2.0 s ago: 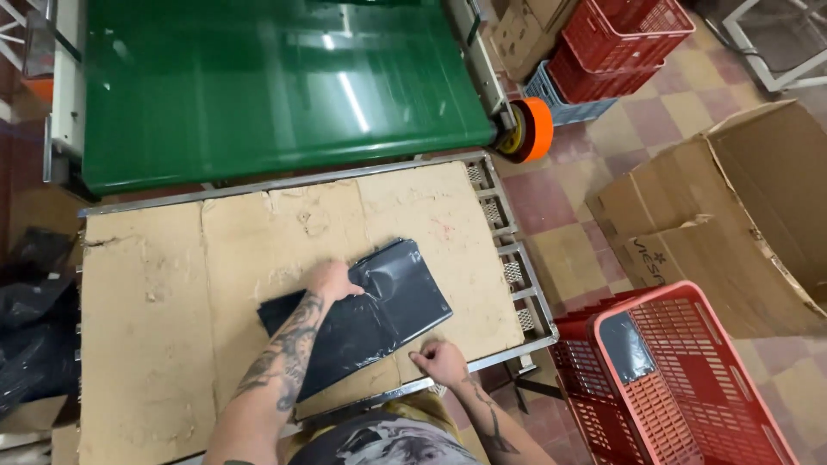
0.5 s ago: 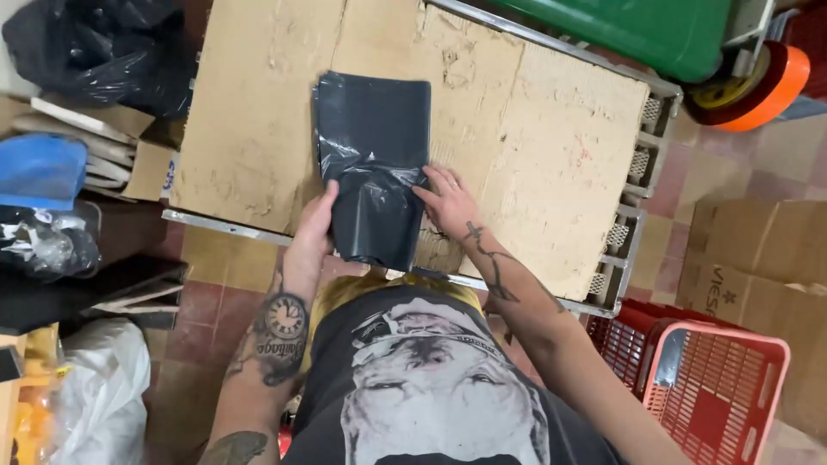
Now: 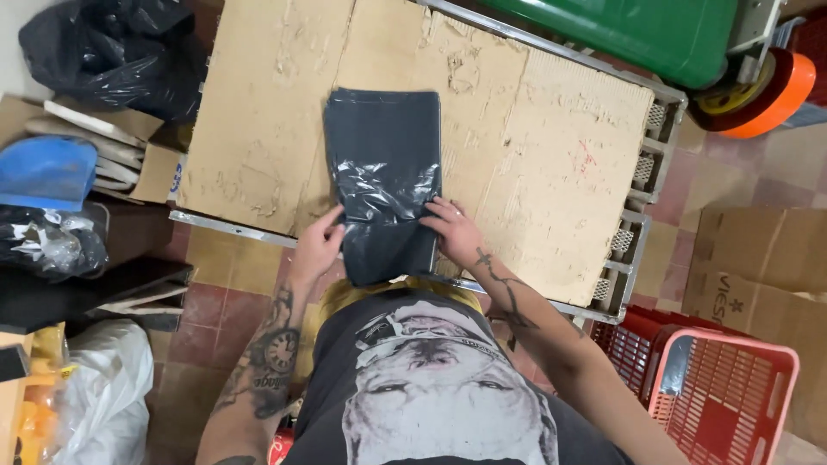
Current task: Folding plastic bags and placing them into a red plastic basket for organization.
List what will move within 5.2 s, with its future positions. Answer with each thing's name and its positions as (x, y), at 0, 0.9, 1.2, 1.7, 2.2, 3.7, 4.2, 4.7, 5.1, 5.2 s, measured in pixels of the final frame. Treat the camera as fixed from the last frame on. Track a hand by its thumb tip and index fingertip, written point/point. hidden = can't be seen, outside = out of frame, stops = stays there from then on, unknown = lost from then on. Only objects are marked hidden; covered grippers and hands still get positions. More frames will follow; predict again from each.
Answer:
black plastic bag: (384, 185) (389, 171) (390, 165) (388, 161) (385, 161) (747, 413) (656, 364) (673, 366) stops
left hand: (347, 228)/(342, 203) (343, 200)/(345, 209) (344, 187)/(340, 205) (360, 183)/(363, 159) (375, 185)/(362, 150) (702, 366)/(711, 345) (512, 301)/(507, 299) (419, 279)/(419, 281) (432, 212)/(430, 208) (423, 206)/(421, 202)
right hand: (441, 230)/(419, 219) (435, 199)/(432, 198) (436, 180)/(439, 188) (420, 185)/(433, 154) (397, 191)/(398, 153) outside (701, 385)/(696, 374) (753, 339)/(764, 337) (544, 298)/(545, 276) (535, 292)/(537, 270)

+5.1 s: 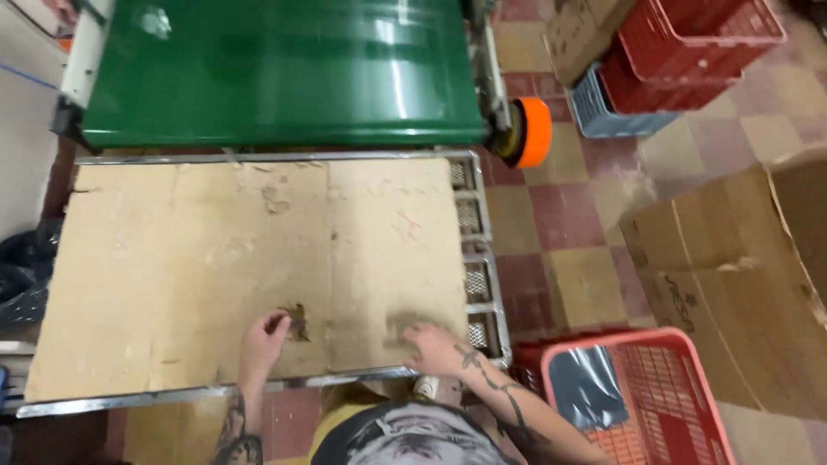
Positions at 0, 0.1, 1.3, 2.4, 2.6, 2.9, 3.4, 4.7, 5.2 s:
black plastic bag: hidden hidden (388, 112) (409, 316) (407, 314) (410, 312) (411, 295) (361, 245) (429, 291)
left hand: (288, 318)/(288, 314) (281, 315)/(282, 312) (190, 159)/(221, 153) (407, 395)/(413, 363) (409, 382)/(415, 365) (427, 376)/(427, 369) (340, 379)/(358, 353) (267, 275)/(289, 266) (314, 325)/(327, 313)
right hand: (404, 362)/(403, 339) (396, 359)/(395, 337) (410, 149)/(398, 158) (413, 392)/(422, 381) (416, 393)/(425, 383) (416, 392)/(421, 387) (442, 382)/(439, 383) (555, 154)/(548, 158) (513, 277)/(510, 262)

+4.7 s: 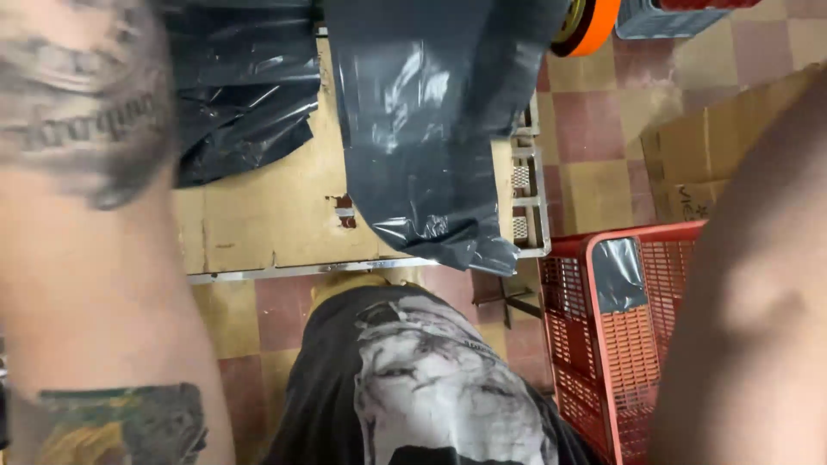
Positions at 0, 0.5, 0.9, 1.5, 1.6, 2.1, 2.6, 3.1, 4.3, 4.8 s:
black plastic bag: (426, 129) (499, 183) (444, 188) (455, 201) (454, 215) (462, 198) (474, 159) (458, 225) (425, 171) (433, 150)
left hand: (339, 154)/(357, 148) (414, 196)/(423, 186) (412, 217)/(424, 210) (423, 261)/(436, 252) (425, 266)/(434, 255) (432, 256)/(447, 242) (465, 258)/(474, 224) (437, 317)/(447, 322) (375, 133)/(366, 139) (389, 114)/(369, 92)
right hand: (711, 0)/(701, 5) (601, 160)/(599, 144) (489, 260)/(507, 247) (437, 303)/(441, 290) (435, 310)/(442, 291) (440, 280)/(436, 283) (510, 273)/(490, 254) (572, 264)/(562, 253) (469, 139)/(493, 133) (480, 108)/(490, 100)

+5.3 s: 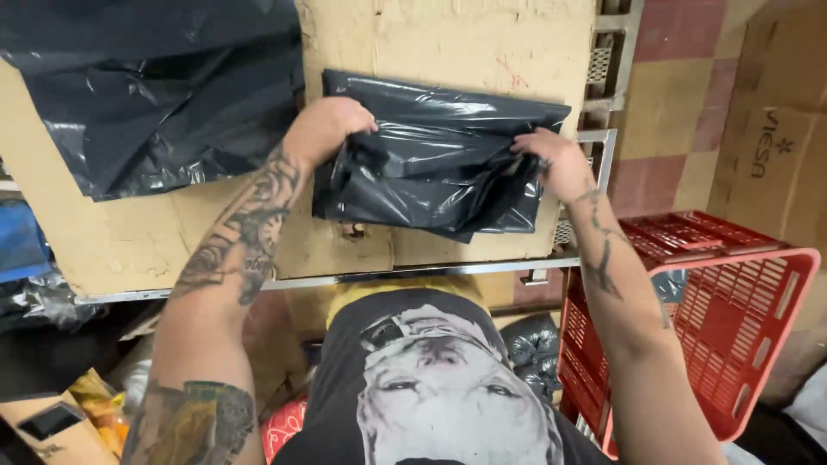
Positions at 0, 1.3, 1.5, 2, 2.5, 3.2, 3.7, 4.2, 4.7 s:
black plastic bag: (437, 158) (495, 160) (491, 169) (489, 179) (496, 169) stops
black plastic bag: (162, 90) (162, 90) (162, 90) (162, 90) (119, 85) (207, 168) (224, 196) outside (266, 170)
left hand: (364, 132)/(377, 133) (476, 246)/(477, 240) (540, 264)/(516, 265) (479, 284)/(496, 265) (231, 132)/(198, 74) (179, 255)/(106, 255) (213, 263)/(173, 262) outside (170, 154)/(122, 141)
right hand: (538, 159)/(513, 150) (461, 130)/(478, 106) (619, 143)/(614, 123) (457, 152)/(443, 116) (345, 258)/(347, 239) (346, 213)/(358, 198) (363, 247)/(373, 211) (441, 369)/(429, 342) (356, 117)/(387, 88)

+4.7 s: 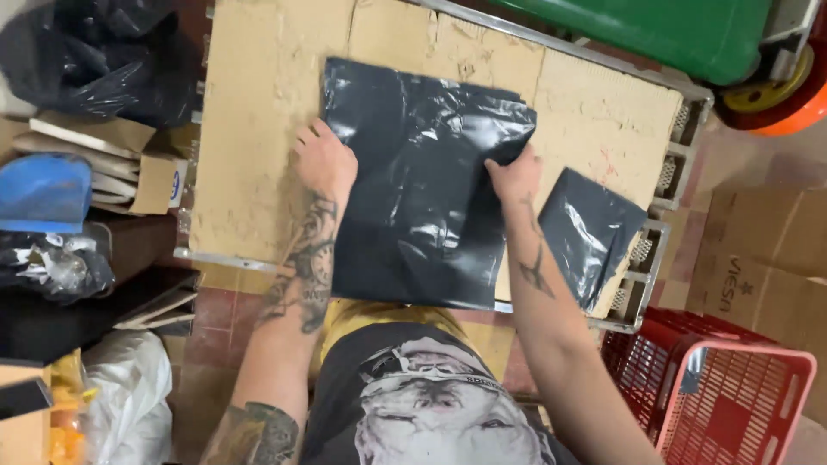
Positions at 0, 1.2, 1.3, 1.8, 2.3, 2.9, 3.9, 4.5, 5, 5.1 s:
black plastic bag: (424, 181) (414, 145) (417, 144) (418, 151) (443, 162) (440, 177) (592, 249) (535, 247) stops
left hand: (343, 149)/(315, 127) (365, 132)/(380, 122) (422, 138)/(429, 115) (361, 198)/(302, 159) (460, 221)/(469, 215) (404, 193)/(384, 159) (538, 260)/(519, 244) (532, 243)/(538, 211) (518, 215)/(516, 193) (516, 202)/(507, 191)
right hand: (489, 163)/(518, 149) (493, 165)/(472, 137) (436, 145)/(429, 116) (371, 131)/(404, 101) (526, 146)/(527, 135) (468, 168)/(468, 149) (616, 237)/(614, 212) (543, 233)/(552, 199) (558, 229)/(591, 201) (572, 205)/(597, 189)

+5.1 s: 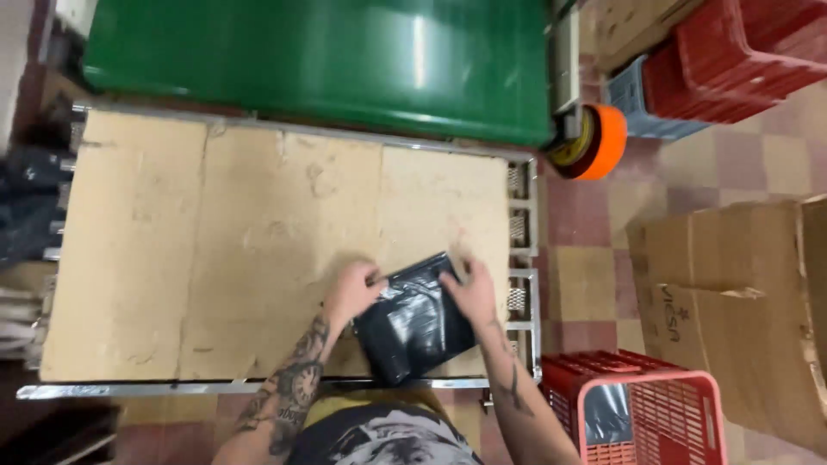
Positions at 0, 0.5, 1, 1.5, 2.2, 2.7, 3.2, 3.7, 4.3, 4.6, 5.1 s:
black plastic bag: (413, 319) (408, 341) stops
black plastic bag: hidden hidden (434, 58) (446, 119) (419, 281) (404, 230) (422, 196) (420, 218) (425, 222) (449, 219) (454, 216)
left hand: (386, 283)/(379, 273) (282, 150)/(279, 138) (216, 130)/(250, 133) (351, 256)/(323, 207) (326, 255)/(323, 258) (351, 171)/(342, 172) unknown
right hand: (441, 277)/(463, 258) (430, 139)/(427, 142) (445, 138)/(428, 143) (482, 208)/(477, 210) (532, 290)/(530, 292) (466, 198)/(477, 195) (510, 190)/(515, 177) (506, 229)/(480, 215) (391, 202)/(418, 175) (407, 195)/(422, 185) (492, 231)/(484, 217)

